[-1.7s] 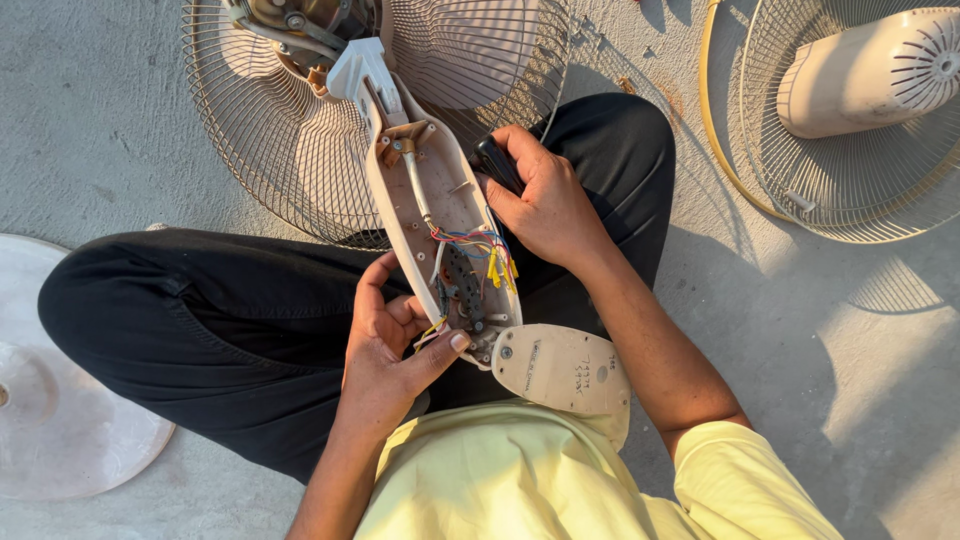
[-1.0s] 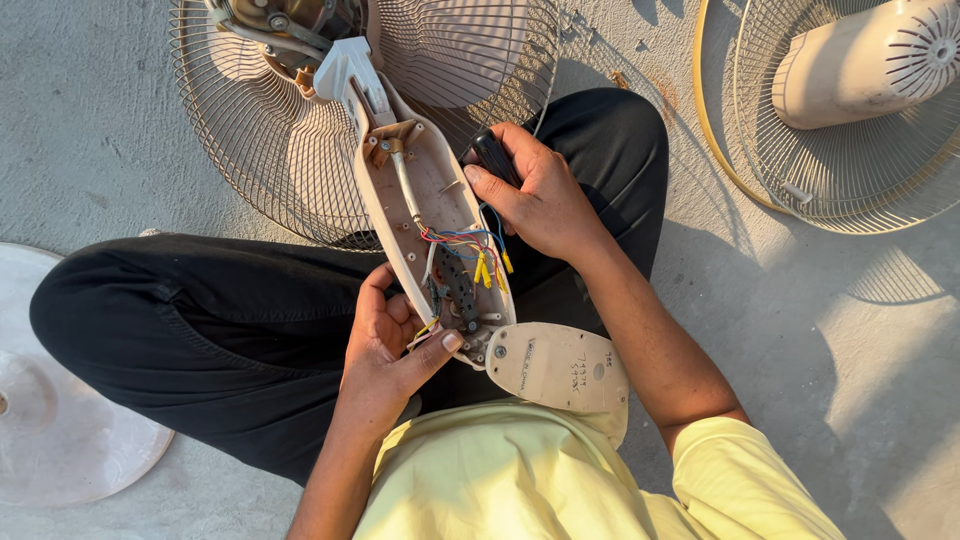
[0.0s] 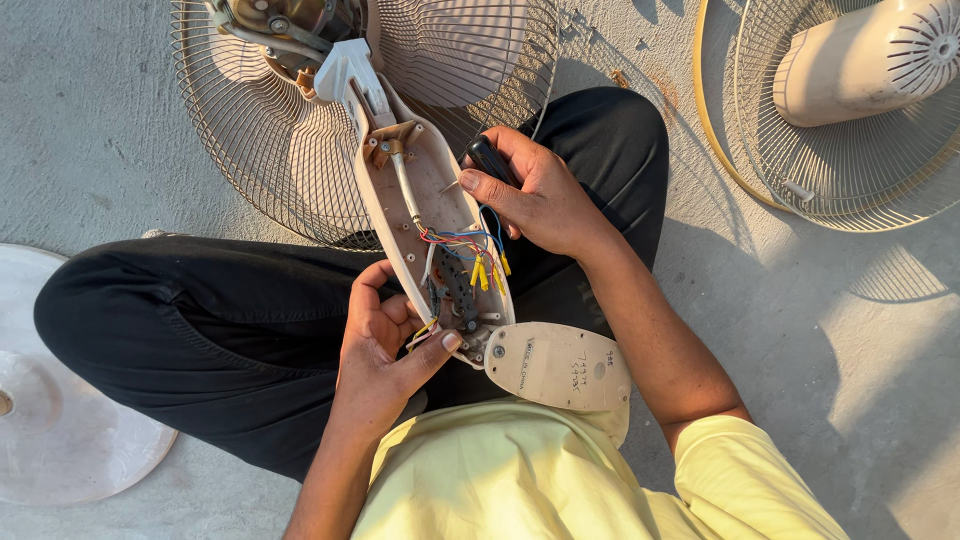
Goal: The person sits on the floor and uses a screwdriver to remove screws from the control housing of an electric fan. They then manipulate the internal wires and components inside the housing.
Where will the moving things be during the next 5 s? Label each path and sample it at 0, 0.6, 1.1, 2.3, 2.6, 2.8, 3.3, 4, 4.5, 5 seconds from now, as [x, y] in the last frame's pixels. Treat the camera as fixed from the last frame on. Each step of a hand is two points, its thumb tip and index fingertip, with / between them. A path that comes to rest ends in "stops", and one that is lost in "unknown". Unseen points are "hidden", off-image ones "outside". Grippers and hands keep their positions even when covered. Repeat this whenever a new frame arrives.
electric fan with open control housing: [408, 187] [407, 187] [405, 187] [413, 185] [406, 184] [408, 188] [408, 188] [403, 168] stops
black-handled screwdriver: [494, 165] [491, 167] [489, 164] [500, 159] [538, 160] [534, 157] [534, 158] [523, 149] [516, 149] [514, 150]
red wire with yellow connector: [463, 241] [463, 241] [463, 241] [463, 241] [463, 241] [463, 241] [463, 241] [409, 198] [376, 207] [389, 212]
left hand: [456, 336]/[407, 265] [456, 335]/[403, 267] [455, 333]/[395, 250] [459, 335]/[385, 229] [457, 332]/[360, 231] [418, 352]/[357, 261] [430, 285]/[448, 253] [382, 181]/[383, 185] [342, 189]/[339, 191] [363, 203]/[356, 195]
right hand: [462, 176]/[470, 171] [461, 179]/[468, 174] [461, 179]/[466, 173] [474, 165]/[477, 162] [504, 159]/[508, 159] [499, 157]/[505, 158] [499, 159]/[505, 160] [486, 155]/[495, 158] [479, 155]/[487, 160] [478, 156]/[486, 158]

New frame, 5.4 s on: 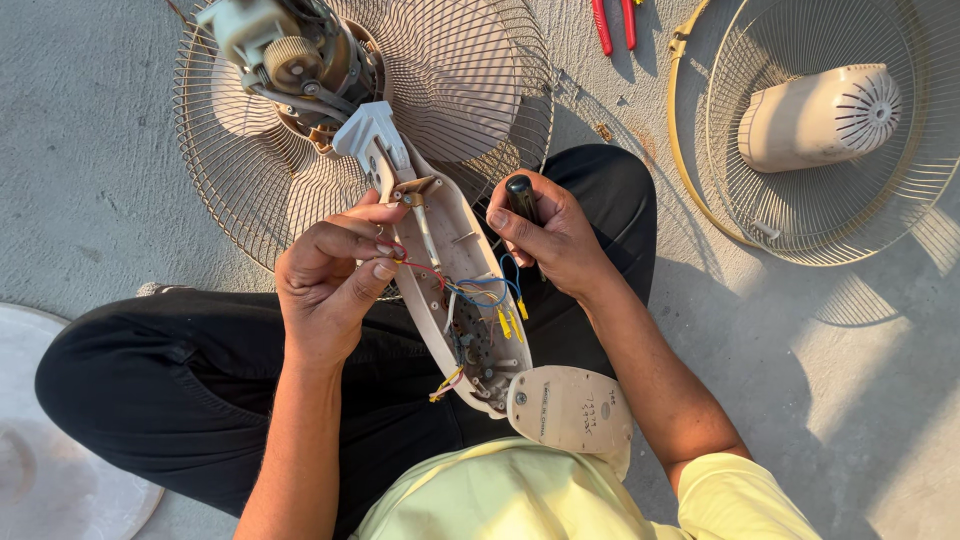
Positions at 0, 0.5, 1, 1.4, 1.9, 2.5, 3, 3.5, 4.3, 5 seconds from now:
electric fan with open control housing: [427, 233] [428, 233] [439, 233] [434, 236] [439, 234] [451, 214] [455, 211] [455, 213] [447, 240] [442, 240]
black-handled screwdriver: [523, 206] [521, 205] [515, 209] [528, 221] [532, 219] stops
red wire with yellow connector: [414, 266] [423, 259] [457, 259] [455, 265] [467, 265] [520, 266] [511, 257] [512, 260] [529, 290] [529, 290]
left hand: [397, 265]/[378, 260] [403, 260]/[394, 247] [437, 273]/[431, 263] [437, 274]/[427, 267] [457, 283]/[449, 265] [488, 315]/[510, 285] [487, 313]/[487, 293] [495, 311]/[492, 288] [529, 430]/[426, 337] [450, 411]/[438, 377]
right hand: [492, 214]/[498, 215] [491, 215]/[498, 218] [485, 220]/[489, 214] [496, 244]/[483, 222] [496, 245]/[485, 222] [504, 240]/[489, 225] stops

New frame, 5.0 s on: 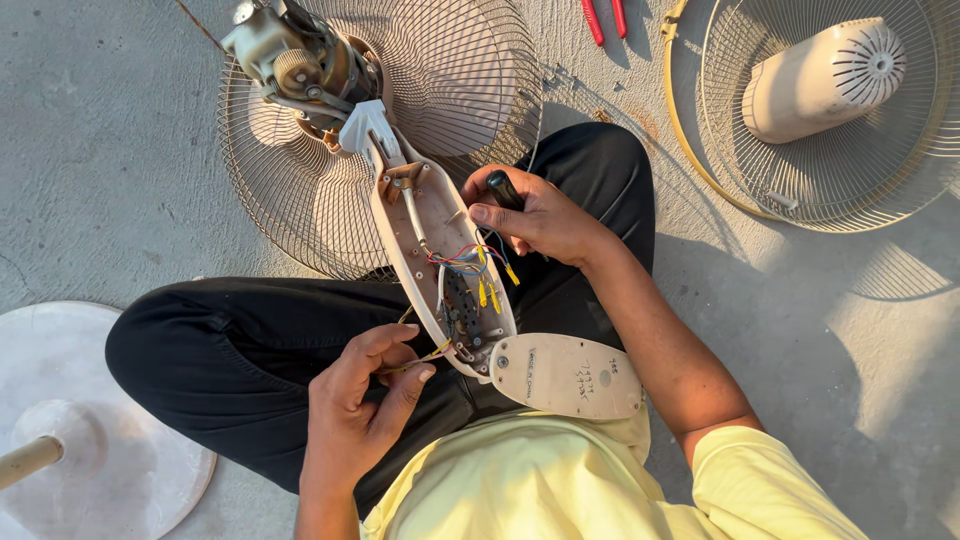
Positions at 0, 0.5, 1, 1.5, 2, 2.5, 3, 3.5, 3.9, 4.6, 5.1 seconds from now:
electric fan with open control housing: [415, 218] [416, 208] [422, 204] [426, 190] [434, 159] [403, 214] [398, 219] [371, 223] [396, 214] [401, 196] [393, 195]
black-handled screwdriver: [506, 193] [492, 201] [495, 197] [503, 179] [496, 196] [489, 213] [515, 215] [576, 363] [551, 233] [387, 67] [385, 89]
oval beige cover plate: [566, 375] [566, 375] [566, 375] [566, 375] [566, 375] [566, 375] [566, 375] [542, 395] [565, 368] stops
twisted yellow and red power cord: [420, 359] [386, 339] [437, 305] [409, 311] [376, 291] [203, 271] [248, 247] stops
left hand: [424, 369]/[409, 336] [393, 333]/[388, 335] [421, 318]/[419, 307] [423, 322]/[411, 323] [362, 302]/[358, 272] [109, 251]/[85, 216] [441, 351]/[378, 251] [428, 346]/[364, 255] [343, 206]/[333, 172] [364, 169]/[400, 182] [352, 162]/[397, 177]
right hand: [473, 211]/[466, 199] [465, 226]/[475, 225] [466, 213]/[474, 220] [480, 202]/[464, 194] [504, 168]/[483, 170] [463, 232]/[446, 222] [479, 226]/[474, 198] [545, 385]/[529, 341] [554, 250]/[534, 226] [396, 75]/outside [391, 100]/[417, 21]

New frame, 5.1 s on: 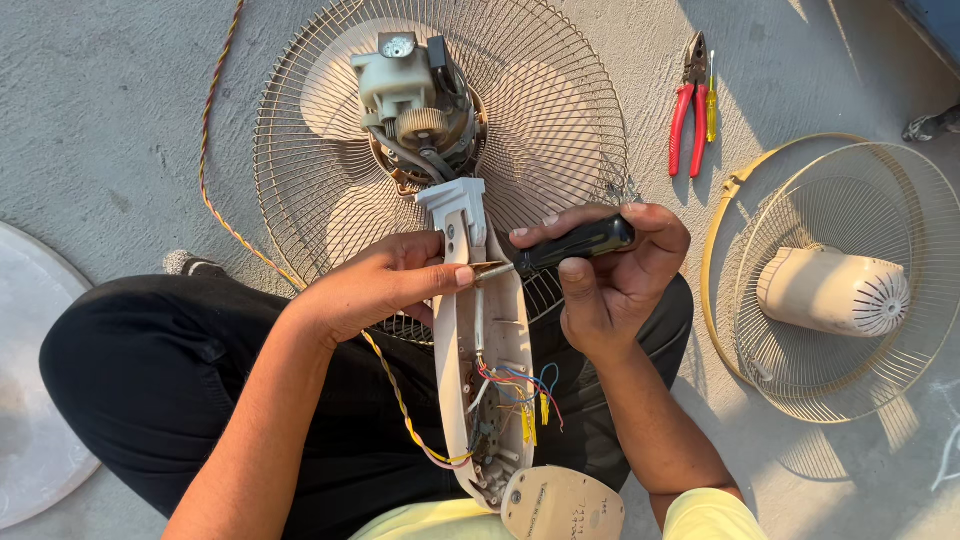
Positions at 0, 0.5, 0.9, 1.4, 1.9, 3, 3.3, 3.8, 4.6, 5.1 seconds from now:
black-handled screwdriver: [561, 249] [559, 252] [557, 258] [553, 266] [562, 249] [562, 269] [569, 277] [554, 280] [548, 271] [557, 284]
right hand: [565, 264]/[628, 213] [566, 267]/[627, 221] [585, 272]/[638, 222] [581, 284]/[617, 239] [605, 250]/[609, 219] [597, 260]/[622, 241] [609, 267]/[626, 240] [588, 278]/[581, 260] [586, 264]/[596, 239] [592, 276]/[598, 256]

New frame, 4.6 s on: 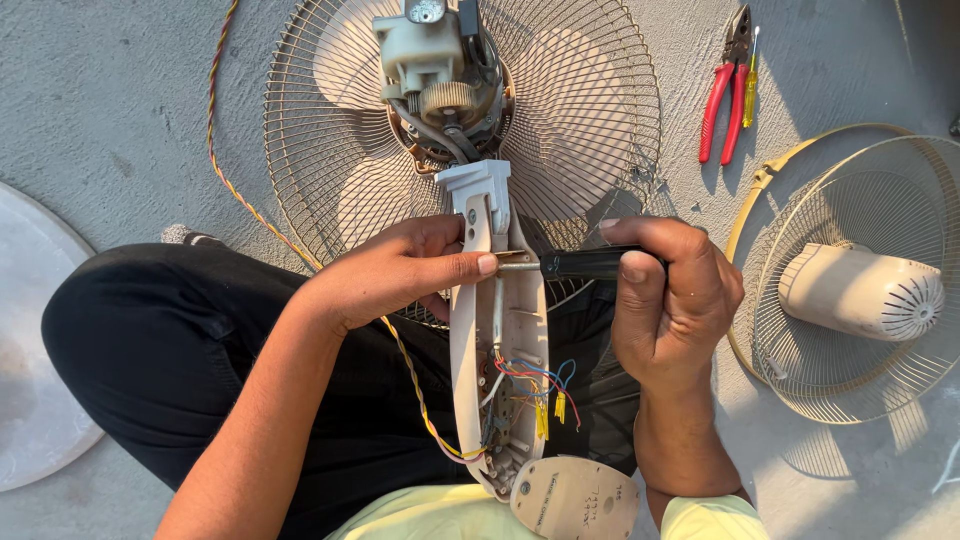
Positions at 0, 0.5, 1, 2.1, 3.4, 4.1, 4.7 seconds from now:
electric fan with open control housing: [498, 295] [498, 299] [497, 300] [496, 297] [501, 294] [500, 307] [492, 334]
black-handled screwdriver: [581, 266] [589, 280] [578, 290] [558, 307] [564, 302] [536, 325] [555, 274]
left hand: [492, 260]/[497, 259] [494, 262]/[496, 262] [490, 266]/[492, 265] [486, 258]/[486, 258] [493, 254]/[488, 249] [485, 276]/[450, 251] [535, 295]/[521, 277]
right hand: [624, 261]/[635, 234] [630, 274]/[635, 252] [603, 304]/[627, 253] [570, 291]/[613, 244] [584, 286]/[638, 216] [514, 282]/[557, 211] [558, 292]/[633, 250]

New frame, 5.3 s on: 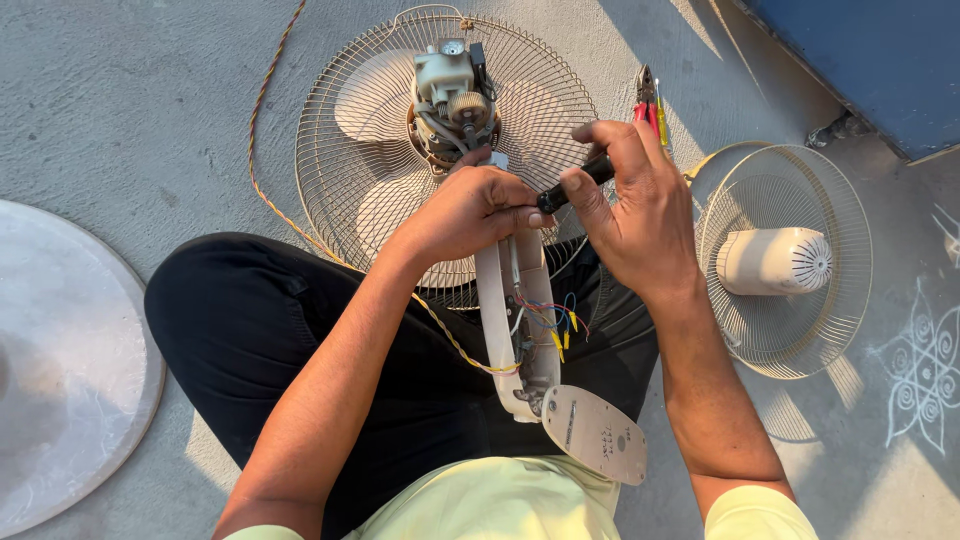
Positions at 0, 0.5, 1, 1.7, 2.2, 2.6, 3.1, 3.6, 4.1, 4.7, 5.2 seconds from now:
electric fan with open control housing: [510, 261] [512, 262] [509, 260] [514, 257] [515, 258] [513, 257] [513, 253] [515, 252] [521, 257] [521, 236] [443, 252]
black-handled screwdriver: [567, 189] [567, 204] [562, 206] [587, 199] [562, 228] [559, 227] [581, 220] hidden hidden hidden hidden
small metal screw: hidden hidden hidden hidden [513, 221] [512, 220] [524, 214] [645, 115] [699, 144] [682, 282] [678, 266]
left hand: [541, 224]/[534, 231] [541, 231]/[544, 220] [534, 222]/[537, 224] [528, 206]/[543, 175] [500, 198]/[490, 197] [502, 197]/[492, 199] [501, 197]/[492, 198] [499, 191]/[495, 197] [504, 194]/[497, 201] [518, 225]/[504, 177] [432, 256]/[424, 203]
right hand: [573, 166]/[585, 146] [584, 174]/[598, 155] [573, 187]/[598, 146] [630, 147]/[643, 123] [516, 232]/[526, 223] [517, 228]/[524, 218] [537, 221]/[535, 210] [644, 116]/[650, 112] [701, 146]/[702, 143] [682, 285]/[684, 279] [680, 267]/[682, 264]

